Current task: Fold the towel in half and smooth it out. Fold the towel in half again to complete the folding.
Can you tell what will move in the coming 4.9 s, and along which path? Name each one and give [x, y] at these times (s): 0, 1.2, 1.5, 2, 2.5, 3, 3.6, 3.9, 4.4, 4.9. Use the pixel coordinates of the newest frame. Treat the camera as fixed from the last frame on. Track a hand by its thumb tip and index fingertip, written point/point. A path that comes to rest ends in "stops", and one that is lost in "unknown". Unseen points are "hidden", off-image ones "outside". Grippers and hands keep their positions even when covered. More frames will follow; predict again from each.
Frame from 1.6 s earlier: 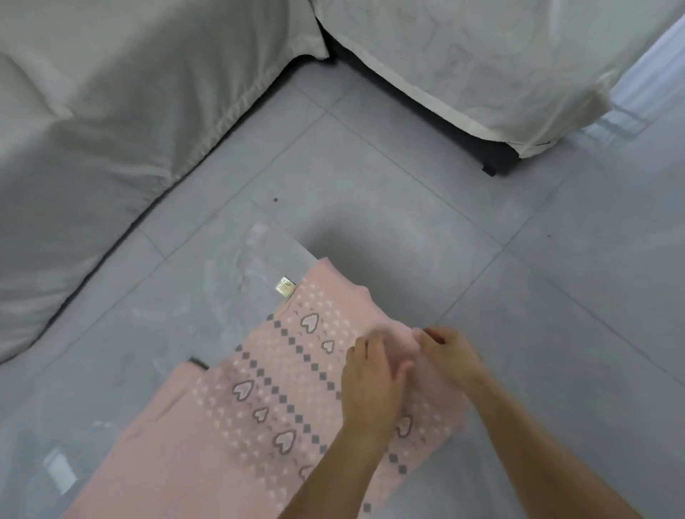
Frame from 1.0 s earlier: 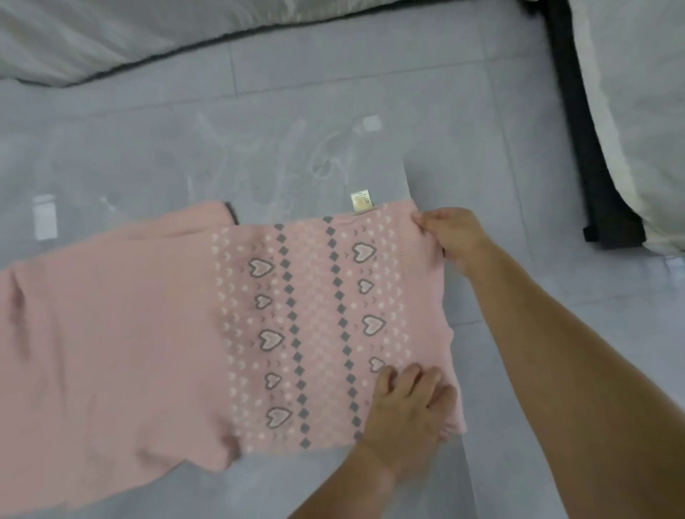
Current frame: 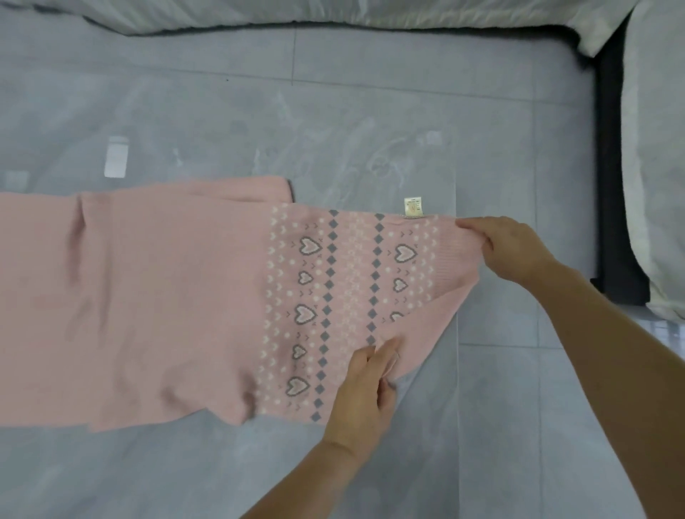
pink and gray heart-patterned towel: [198, 310] [147, 291] [48, 280] outside outside outside outside outside [29, 282] [29, 282]
left hand: [387, 379]/[404, 337] outside outside outside outside outside outside outside outside [72, 409]/[35, 441]
right hand: [491, 238]/[460, 220] [6, 44]/outside outside outside outside outside outside outside [87, 239]/[106, 208] [225, 266]/[259, 246]

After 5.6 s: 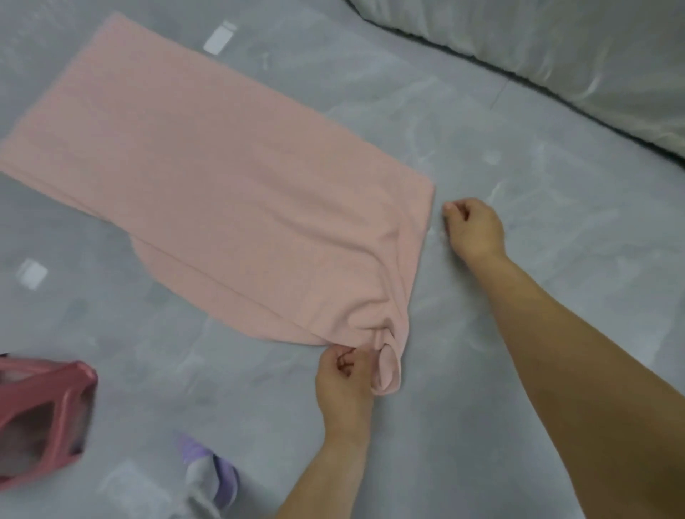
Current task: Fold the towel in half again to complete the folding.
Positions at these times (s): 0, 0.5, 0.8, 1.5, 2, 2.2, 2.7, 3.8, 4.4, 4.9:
pink and gray heart-patterned towel: [219, 177] [232, 192] [245, 194] [272, 209] [271, 222] [283, 221] [281, 227] [297, 221] [271, 222] [270, 235]
left hand: [362, 348]/[360, 351] [404, 361]/[392, 376] [357, 361]/[333, 360] [359, 370]/[373, 356] [428, 428]/[431, 421] [397, 416]/[398, 419] [398, 418]/[381, 379] [201, 305]/[195, 287] [197, 291]/[206, 276] [177, 307]/[185, 278]
right hand: [449, 202]/[451, 209] [412, 195]/[433, 200] [404, 179]/[404, 174] [462, 179]/[476, 194] [484, 265]/[494, 263] [480, 250]/[500, 252] [484, 256]/[492, 260] [264, 343]/[279, 309] [240, 302]/[247, 304] [213, 344]/[243, 320]

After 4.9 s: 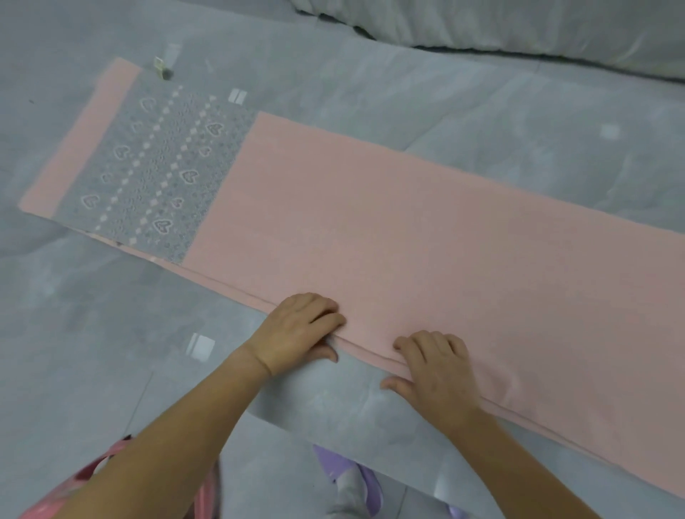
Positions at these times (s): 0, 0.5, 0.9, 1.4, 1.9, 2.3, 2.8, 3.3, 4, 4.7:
pink and gray heart-patterned towel: [369, 262] [363, 254] [362, 263] [357, 268] [357, 268] [361, 268] [368, 269] [411, 300] [399, 296] [320, 254]
left hand: [342, 347]/[337, 318] [287, 306]/[298, 297] [287, 344]/[293, 335] [466, 392]/[474, 376] outside/[636, 432] outside/[627, 409] outside outside [610, 456]/[637, 458] [174, 278]/[168, 276]
right hand: [385, 377]/[404, 348] [414, 350]/[411, 350] [438, 368]/[437, 342] [617, 478]/[593, 432] outside outside/[673, 252] outside outside outside [321, 68]/[314, 72]

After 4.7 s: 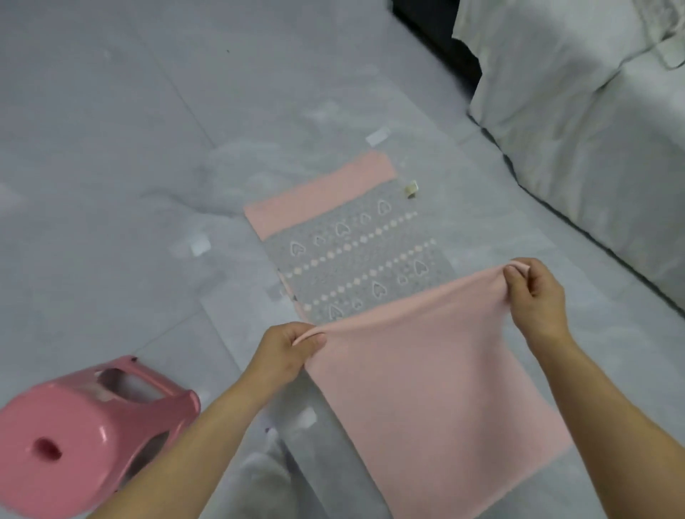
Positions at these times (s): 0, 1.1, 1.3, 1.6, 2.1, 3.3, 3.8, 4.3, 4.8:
pink and gray heart-patterned towel: [401, 353] [366, 281] [368, 286] [368, 286] [368, 286] [368, 289] [386, 348] [382, 301] [364, 296]
left hand: [321, 337]/[326, 342] [261, 194]/[262, 195] [304, 214]/[305, 197] [320, 214]/[314, 186] [309, 243]/[286, 211] [376, 449]/[390, 432] [386, 493]/[392, 479] [313, 259]/[314, 266] [294, 231]/[299, 238]
right hand: [510, 268]/[504, 268] [375, 150]/[384, 147] [342, 189]/[348, 168] [336, 188]/[338, 165] [368, 231]/[377, 202] [516, 375]/[483, 354] [524, 452]/[497, 434] [458, 239]/[454, 237] [420, 208]/[423, 213]

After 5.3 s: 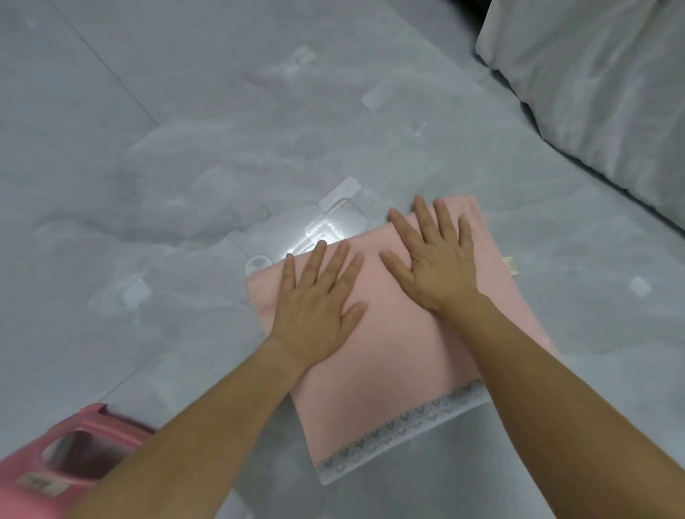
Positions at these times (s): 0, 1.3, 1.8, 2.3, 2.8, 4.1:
pink and gray heart-patterned towel: [396, 337] [377, 278] [383, 267] [372, 272] [373, 272] [332, 69]
left hand: [360, 301]/[352, 256] [283, 260]/[277, 261] [375, 298]/[371, 248] [307, 275]/[256, 268] [316, 272]/[298, 286] [314, 99]/[287, 86]
right hand: [386, 250]/[395, 209] [455, 197]/[478, 209] [397, 238]/[416, 192] [459, 211]/[498, 210] [433, 218]/[456, 234] outside

